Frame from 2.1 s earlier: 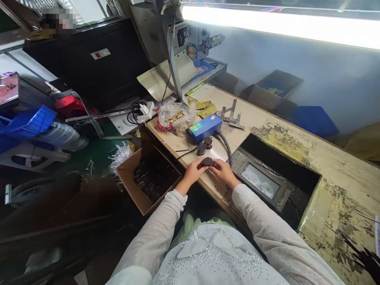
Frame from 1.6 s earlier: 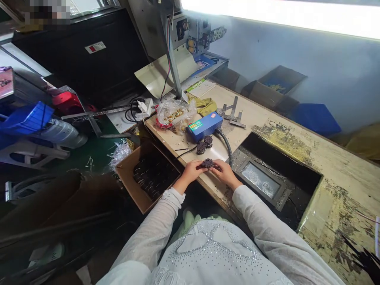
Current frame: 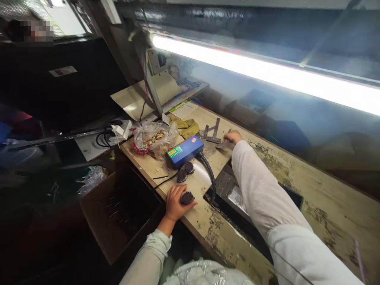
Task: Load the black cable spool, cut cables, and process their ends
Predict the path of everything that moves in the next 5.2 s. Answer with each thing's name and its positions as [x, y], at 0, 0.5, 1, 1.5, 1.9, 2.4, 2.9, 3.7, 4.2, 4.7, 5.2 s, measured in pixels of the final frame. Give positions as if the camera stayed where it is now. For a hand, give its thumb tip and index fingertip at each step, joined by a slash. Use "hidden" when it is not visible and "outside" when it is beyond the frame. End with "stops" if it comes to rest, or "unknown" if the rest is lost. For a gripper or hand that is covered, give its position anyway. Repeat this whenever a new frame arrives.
flat metal scraper: [223, 145] [248, 191] [240, 192] [238, 196] [242, 194] [238, 195] [238, 195] [239, 198] [250, 200] [241, 194] [238, 194]
right hand: [221, 136]/[224, 138] [252, 190]/[249, 188] [242, 189]/[241, 189] [243, 202]/[238, 199] [244, 192]/[243, 191] [242, 193]/[239, 192] [241, 197]/[237, 196] [240, 202]/[236, 199] [253, 195]/[250, 190] [243, 191]/[240, 189] [241, 191]/[239, 190]

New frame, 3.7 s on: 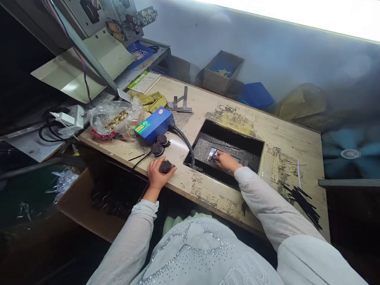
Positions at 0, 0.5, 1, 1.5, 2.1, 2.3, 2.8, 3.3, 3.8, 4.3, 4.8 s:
bundle of short black cables: [166, 166] [166, 166] [166, 166] [166, 167] [166, 167] [166, 166] [166, 166] [166, 167] [167, 169] [168, 168] [175, 173]
flat metal scraper: [214, 158] [222, 156] [216, 155] [214, 156] [229, 160] [234, 164] [238, 166] [207, 135] [181, 127] stops
left hand: [175, 167]/[166, 158] [175, 167]/[166, 157] [175, 167]/[167, 158] [176, 167]/[166, 157] [176, 167]/[166, 157] [175, 166]/[166, 157] [175, 167]/[166, 157] [175, 170]/[168, 158] [177, 171]/[171, 161] [177, 168]/[173, 164] [179, 165]/[180, 164]
right hand: [216, 162]/[214, 161] [226, 152]/[223, 150] [218, 152]/[216, 152] [217, 153]/[215, 153] [234, 160]/[232, 160] [238, 162]/[236, 161] [244, 162]/[242, 163] [220, 138]/[216, 136] [189, 134]/[189, 131] [191, 156]/[191, 153] [185, 168]/[184, 168]

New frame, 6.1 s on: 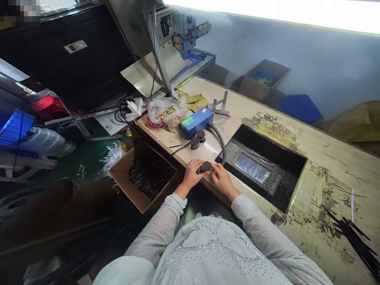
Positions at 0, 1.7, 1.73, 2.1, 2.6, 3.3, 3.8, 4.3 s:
bundle of short black cables: [205, 167] [205, 164] [205, 163] [214, 167] [240, 165] [245, 160] stops
left hand: [210, 173]/[207, 162] [214, 165]/[212, 158] [214, 164]/[213, 158] [220, 161]/[220, 159] [217, 165]/[211, 155] [211, 165]/[210, 158] stops
right hand: [213, 172]/[207, 165] [219, 168]/[218, 163] [220, 167]/[218, 164] [226, 166]/[221, 165] [245, 162]/[245, 165] [245, 158]/[248, 159] stops

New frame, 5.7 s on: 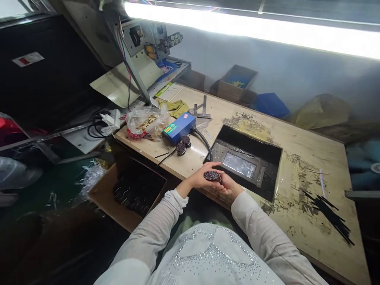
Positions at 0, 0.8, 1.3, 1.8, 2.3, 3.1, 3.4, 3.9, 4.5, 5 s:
bundle of short black cables: [213, 177] [200, 173] [211, 171] [238, 166] [244, 165] [244, 164] [244, 163] [275, 162] [271, 166] [204, 171]
left hand: [220, 187]/[224, 173] [207, 180]/[205, 172] [218, 166]/[217, 165] [204, 166]/[198, 159] [199, 167]/[197, 162] [199, 167]/[198, 162] [199, 168]/[198, 162] [199, 167]/[199, 161] [201, 166]/[200, 161] [214, 170]/[209, 164]
right hand: [209, 171]/[210, 179] [215, 175]/[215, 176] [222, 169]/[219, 170] [242, 161]/[243, 164] [244, 161]/[246, 161] [243, 160]/[246, 160] [242, 161]/[245, 160] [277, 156]/[278, 160] [276, 158]/[277, 163] [217, 170]/[215, 167]

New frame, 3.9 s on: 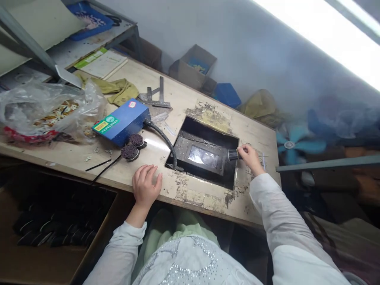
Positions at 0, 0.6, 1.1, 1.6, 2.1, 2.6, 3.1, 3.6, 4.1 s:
bundle of short black cables: [235, 154] [232, 159] [166, 180] [161, 183] [164, 188] [171, 194] [184, 201] [185, 206] [182, 203]
left hand: [160, 174]/[158, 167] [162, 173]/[160, 167] [178, 179]/[172, 169] [171, 189]/[167, 175] [180, 191]/[179, 178] [187, 194]/[186, 180] [200, 224]/[194, 189] [204, 222]/[197, 199] [199, 216]/[187, 198]
right hand: [236, 149]/[236, 152] [236, 152]/[236, 155] [182, 177]/[180, 172] [183, 179]/[182, 176] [172, 204]/[166, 194] [178, 208]/[170, 199] [174, 227]/[171, 206] [176, 232]/[169, 214] [185, 237]/[183, 228]

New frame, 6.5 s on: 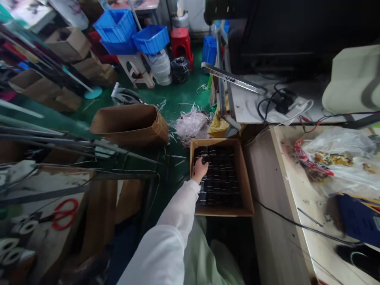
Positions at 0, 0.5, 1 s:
left hand: [207, 163]/[205, 158] [186, 267]/[184, 257] outside

